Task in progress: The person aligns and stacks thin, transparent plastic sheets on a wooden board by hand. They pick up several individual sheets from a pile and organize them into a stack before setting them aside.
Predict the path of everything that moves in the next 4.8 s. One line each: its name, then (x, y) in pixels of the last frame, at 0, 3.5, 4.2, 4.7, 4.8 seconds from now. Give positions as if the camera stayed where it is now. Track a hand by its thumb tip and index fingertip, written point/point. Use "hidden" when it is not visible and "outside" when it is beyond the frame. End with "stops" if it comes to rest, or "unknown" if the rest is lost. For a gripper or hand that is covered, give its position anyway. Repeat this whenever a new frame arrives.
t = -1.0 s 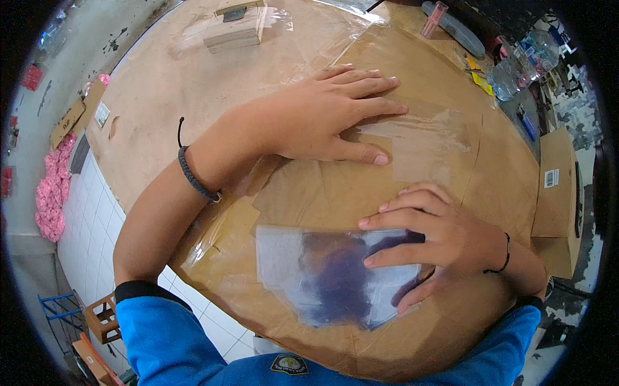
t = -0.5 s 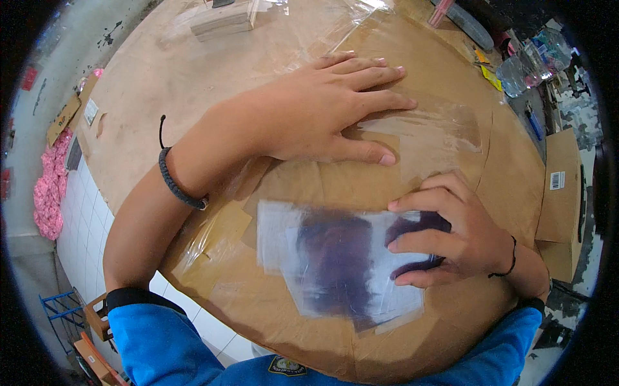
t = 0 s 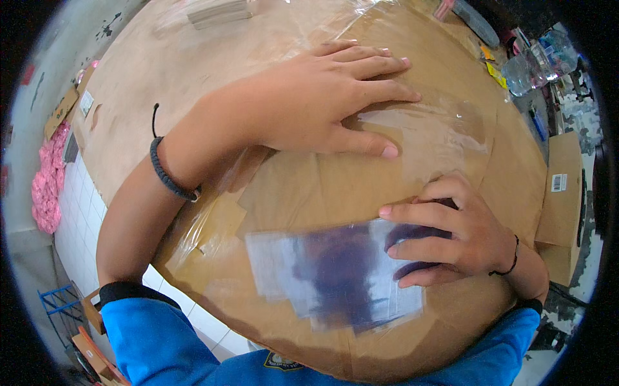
stack of T-shaped translucent plastic sheets: (340, 270) (368, 256) (365, 264) (366, 265) (362, 262)
left hand: (388, 156)/(411, 93) (296, 284)/(290, 171) (315, 288)/(311, 230) (315, 298)/(312, 240) (311, 294)/(309, 240)

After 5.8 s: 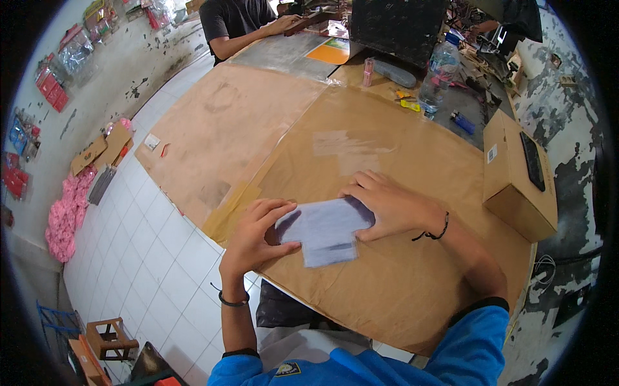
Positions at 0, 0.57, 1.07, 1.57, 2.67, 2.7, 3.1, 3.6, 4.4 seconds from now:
stack of T-shaped translucent plastic sheets: (325, 226) (326, 225) (326, 225) (327, 228) (314, 195) (330, 190) (341, 187) (282, 253) (284, 265)
left hand: (298, 247)/(294, 204) (299, 248)/(292, 197) (297, 250)/(289, 197) (292, 248)/(283, 209) (214, 250)/(258, 189) (211, 250)/(262, 188) (222, 233)/(276, 188) (218, 256)/(229, 194) (241, 234)/(239, 210)
right hand: (359, 235)/(345, 197) (366, 235)/(355, 196) (371, 233)/(359, 195) (369, 233)/(362, 196) (354, 242)/(334, 198) (359, 241)/(334, 201) (356, 248)/(338, 206) (329, 284)/(329, 235) (338, 283)/(303, 259)

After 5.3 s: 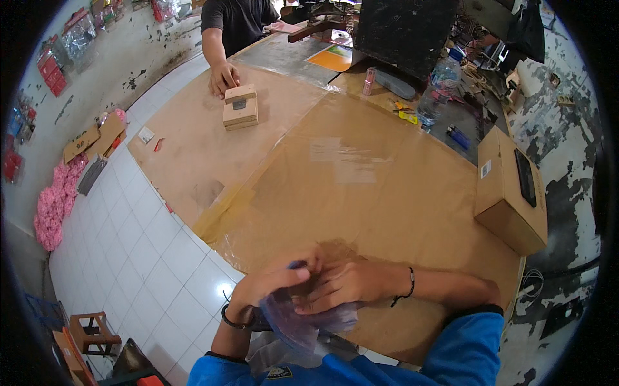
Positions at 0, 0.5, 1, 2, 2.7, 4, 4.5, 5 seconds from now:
stack of T-shaped translucent plastic sheets: (298, 318) (336, 193) (314, 220) (358, 248) (318, 207) (297, 221) (300, 224) (304, 245)
left hand: (299, 270)/(296, 271) (303, 246)/(292, 231) (272, 259)/(268, 262) (323, 277)/(294, 275) (303, 243)/(295, 235) (276, 239)/(257, 224) (280, 241)/(262, 223) (275, 255)/(280, 228)
right hand: (328, 307)/(300, 307) (343, 208)/(332, 208) (333, 232)/(320, 261) (326, 263)/(316, 246) (322, 257)/(317, 236) (333, 235)/(340, 206) (325, 233)/(326, 210) (339, 239)/(337, 224)

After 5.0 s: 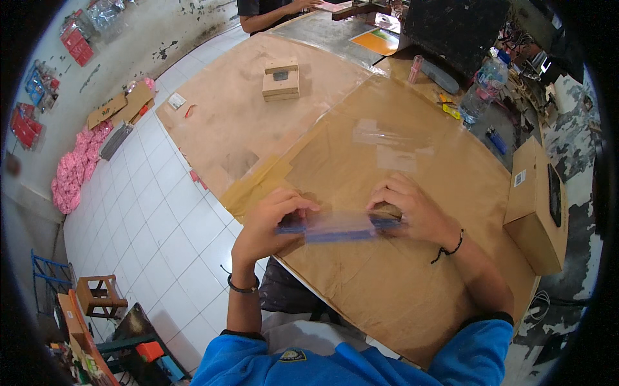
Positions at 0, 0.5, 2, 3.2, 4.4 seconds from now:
stack of T-shaped translucent plastic sheets: (339, 227) (345, 221) (381, 278) (383, 163) (348, 188)
left hand: (306, 234)/(316, 206) (319, 231)/(323, 213) (354, 286)/(388, 231) (370, 221)/(335, 165) (302, 196)/(300, 166)
right hand: (374, 225)/(375, 210) (374, 227)/(373, 210) (369, 251)/(354, 202) (371, 206)/(365, 194) (378, 205)/(381, 179)

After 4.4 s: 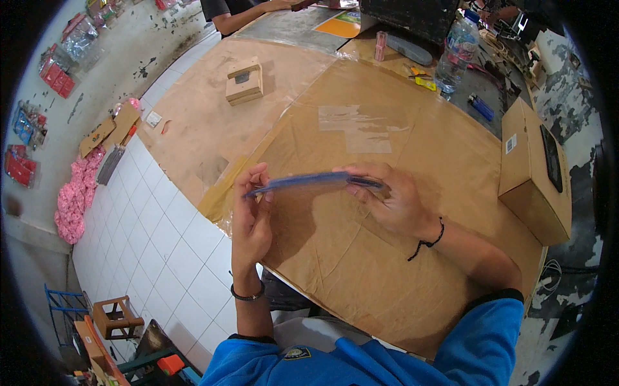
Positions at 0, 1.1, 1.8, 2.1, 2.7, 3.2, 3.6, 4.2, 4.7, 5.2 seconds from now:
stack of T-shaped translucent plastic sheets: (314, 180) (313, 174) (316, 165) (316, 164) (325, 159) (299, 177) (293, 184) (351, 213) (342, 213) (343, 211)
left hand: (272, 194)/(264, 165) (280, 191)/(263, 169) (280, 185)/(275, 170) (279, 185)/(273, 175) (381, 228)/(288, 174) (349, 214)/(286, 176) (317, 208)/(279, 168) (336, 233)/(328, 210) (329, 232)/(322, 219) (328, 232)/(323, 223)
right hand: (350, 193)/(346, 166) (348, 179)/(346, 163) (351, 172)/(356, 152) (355, 176)/(357, 159) (350, 208)/(357, 186) (335, 241)/(336, 203) (334, 236)/(339, 183) (333, 250)/(326, 208) (332, 260)/(321, 214) (332, 248)/(329, 216)

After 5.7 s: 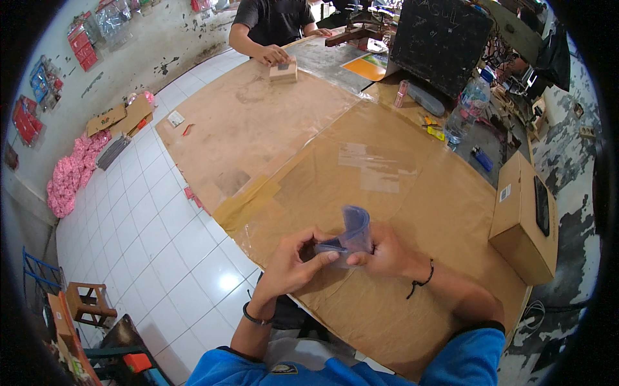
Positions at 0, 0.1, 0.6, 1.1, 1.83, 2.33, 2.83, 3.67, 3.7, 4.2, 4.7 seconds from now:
stack of T-shaped translucent plastic sheets: (350, 236) (341, 235) (355, 203) (335, 229) stops
single clear plastic sheet: hidden hidden hidden (284, 92) (281, 106) (290, 107) (292, 104) (281, 104) (281, 104) (283, 108) (285, 111)
left hand: (335, 253)/(333, 244) (325, 244)/(324, 233) (359, 229)/(331, 184) (262, 82)/(267, 84) (259, 84)/(260, 87) (262, 80)/(268, 86) (265, 81)/(267, 85) (254, 81)/(256, 87) (253, 81)/(256, 88) (261, 84)/(260, 92) (262, 92)/(261, 95)
right hand: (346, 260)/(342, 236) (352, 236)/(350, 208) (341, 106)/(345, 103) (267, 67)/(268, 57) (294, 81)/(300, 84) (313, 71)/(315, 80) (314, 72)/(316, 81) (305, 79)/(307, 86) (303, 81)/(306, 87) (293, 89)/(296, 88) (299, 89)/(301, 93)

